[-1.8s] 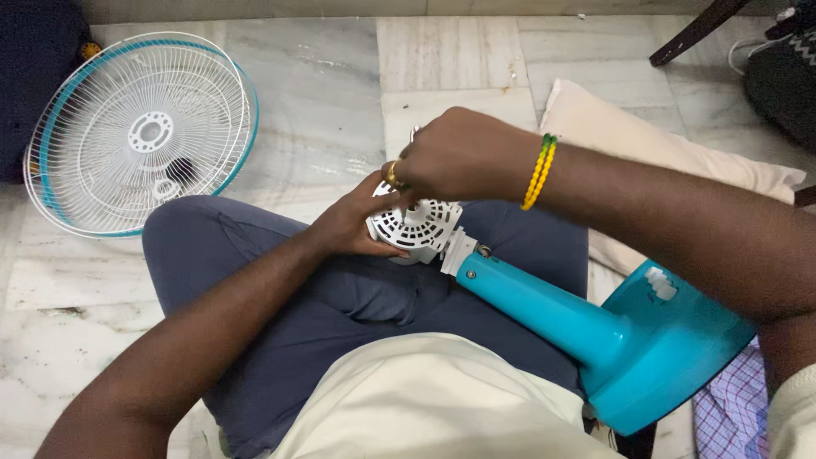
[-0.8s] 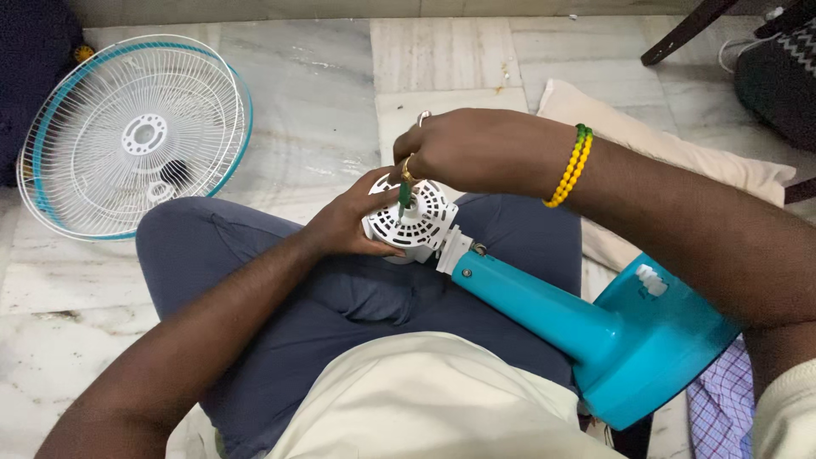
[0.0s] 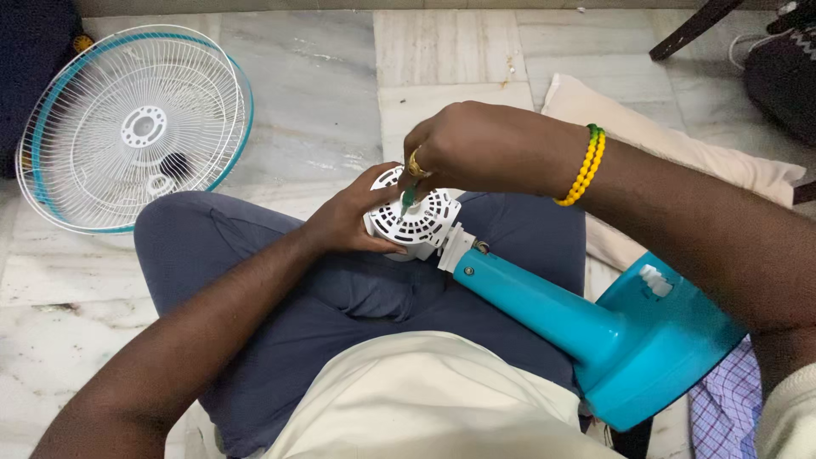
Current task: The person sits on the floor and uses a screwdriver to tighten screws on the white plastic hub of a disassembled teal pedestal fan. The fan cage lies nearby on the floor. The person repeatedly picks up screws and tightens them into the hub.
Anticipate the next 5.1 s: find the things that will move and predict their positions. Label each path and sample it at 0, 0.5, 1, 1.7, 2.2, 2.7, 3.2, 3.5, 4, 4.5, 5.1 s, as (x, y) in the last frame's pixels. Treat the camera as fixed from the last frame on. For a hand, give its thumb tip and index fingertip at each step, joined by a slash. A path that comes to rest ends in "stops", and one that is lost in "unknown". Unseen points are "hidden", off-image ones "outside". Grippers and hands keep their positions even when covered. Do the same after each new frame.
green-handled screwdriver: (408, 196) (405, 200) (403, 196) (400, 213) (403, 201) (404, 196) (398, 204) (404, 201) stops
right hand: (422, 197)/(411, 184) (411, 190)/(419, 176) (430, 181)/(411, 176) (399, 217)/(419, 191) (417, 205)/(413, 190) (405, 215)/(415, 191) (415, 207)/(400, 190) (420, 207)/(407, 188) (409, 210)/(412, 192) (411, 208)/(417, 185) (424, 194)/(408, 185)

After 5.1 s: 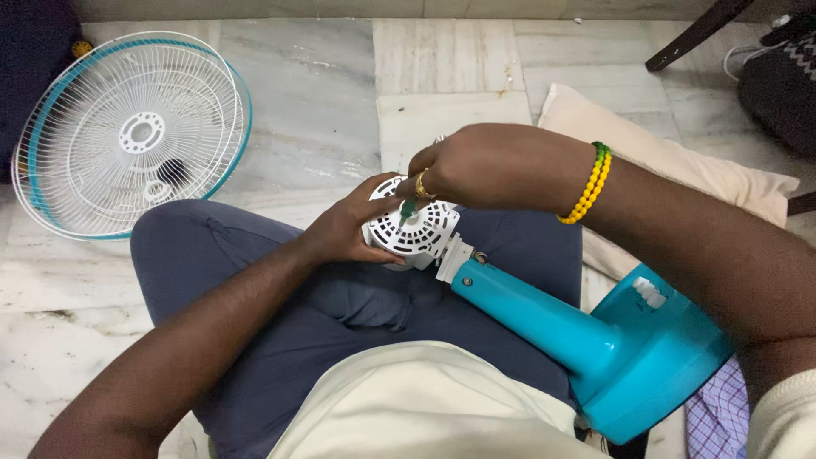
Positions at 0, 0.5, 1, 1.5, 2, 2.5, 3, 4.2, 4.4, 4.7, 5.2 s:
right hand: (425, 204)/(409, 194) (421, 213)/(432, 196) (438, 197)/(423, 190) (403, 219)/(396, 195) (433, 184)/(406, 179) (437, 196)/(409, 196) (408, 213)/(428, 191) (444, 195)/(417, 194) (420, 220)/(413, 200) (408, 222)/(409, 199) (428, 207)/(404, 201)

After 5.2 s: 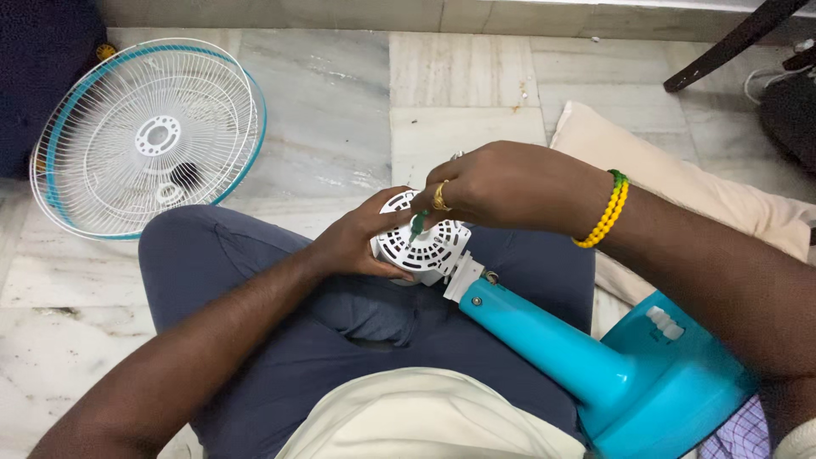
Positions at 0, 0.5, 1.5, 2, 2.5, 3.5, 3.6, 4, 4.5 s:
right hand: (441, 219)/(417, 212) (433, 227)/(414, 215) (459, 203)/(413, 201) (453, 210)/(421, 199) (449, 211)/(415, 197) (434, 206)/(417, 194) (431, 216)/(422, 198) (442, 197)/(432, 189) (442, 202)/(429, 196)

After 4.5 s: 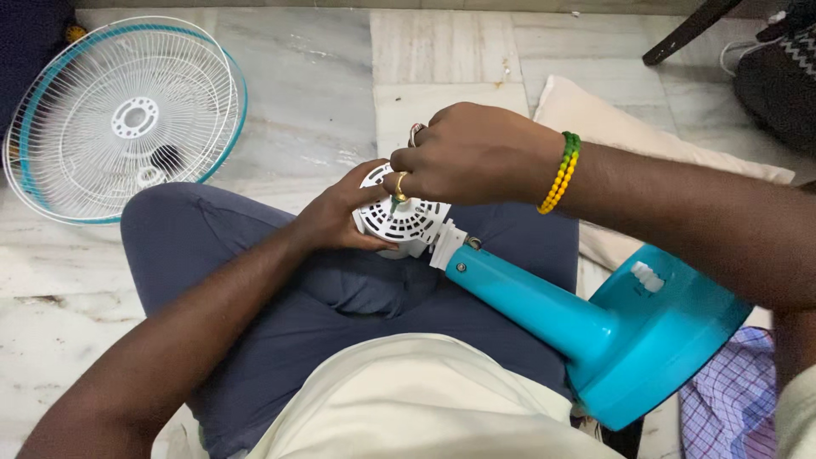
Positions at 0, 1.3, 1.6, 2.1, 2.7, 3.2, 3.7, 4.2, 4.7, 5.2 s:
green-handled screwdriver: (396, 200) (398, 206) (404, 199) (415, 187) (410, 193) (400, 197) hidden hidden hidden (396, 207)
right hand: (427, 179)/(414, 173) (420, 192)/(411, 186) (417, 206)/(422, 201) (426, 202)/(441, 190) (413, 211)/(428, 192) (415, 211)/(426, 192) (420, 195)/(429, 188) (415, 219)/(421, 216) (406, 206)/(415, 196) (409, 193)/(412, 187)

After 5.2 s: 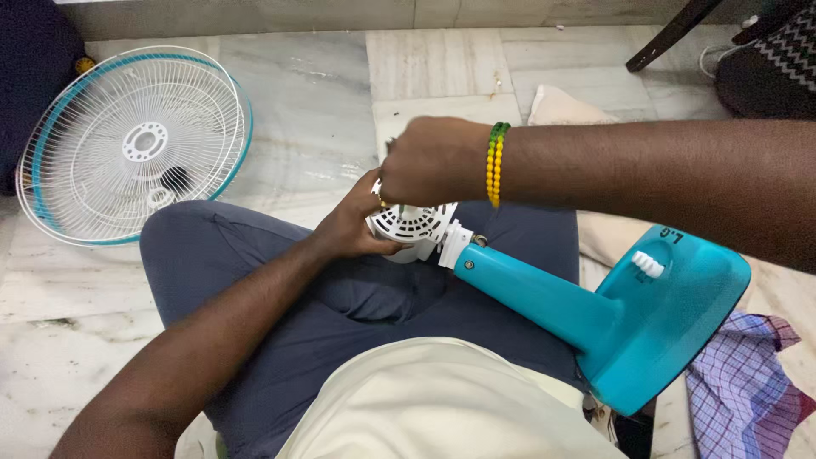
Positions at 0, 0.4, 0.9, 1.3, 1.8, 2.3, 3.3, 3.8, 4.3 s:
green-handled screwdriver: (402, 209) (403, 202) (406, 194) (408, 187) (416, 55) (413, 101) (405, 115) (412, 111) (415, 105)
teal fan body with white motor hub: (535, 295) (538, 296) (542, 295) (539, 300) (498, 272) stops
left hand: (403, 249)/(414, 198) (401, 249)/(411, 189) (403, 250)/(408, 199) (397, 261)/(409, 196) (379, 130)/(383, 115) (388, 127)/(384, 116) (398, 128)/(395, 130) (396, 129)/(395, 121) (396, 188)/(414, 167)
right hand: (413, 194)/(416, 189) (436, 199)/(438, 198) (417, 216)/(423, 209) (403, 175)/(407, 182) (423, 70)/(413, 70) (410, 114)/(409, 109) (403, 126)/(405, 124) (403, 123)/(406, 121) (406, 115)/(408, 117)

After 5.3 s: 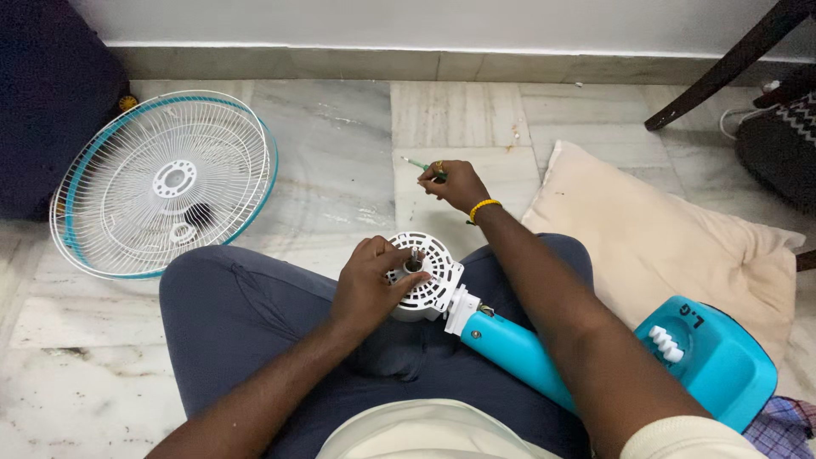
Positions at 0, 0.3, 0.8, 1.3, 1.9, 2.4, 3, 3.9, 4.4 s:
green-handled screwdriver: (427, 170) (439, 178) (480, 149) (455, 141) (461, 190) (485, 181) (480, 195) (459, 218) (454, 210)
teal fan body with white motor hub: (530, 365) (536, 359) (545, 372) (561, 370) (565, 379) (573, 383) (570, 382) stops
left hand: (426, 280)/(414, 257) (436, 271)/(426, 248) (462, 257)/(460, 233) (473, 264)/(477, 238) (447, 249)/(455, 213) (453, 232)/(460, 220) (438, 218)/(472, 212) (443, 228)/(470, 212) (441, 223)/(468, 220)
right hand: (421, 183)/(422, 182) (429, 190)/(430, 189) (460, 157)/(462, 156) (455, 166)/(453, 161) (469, 217)/(461, 206) (482, 210)/(478, 203) (485, 224)/(480, 214) (480, 241)/(468, 231) (478, 236)/(462, 228)

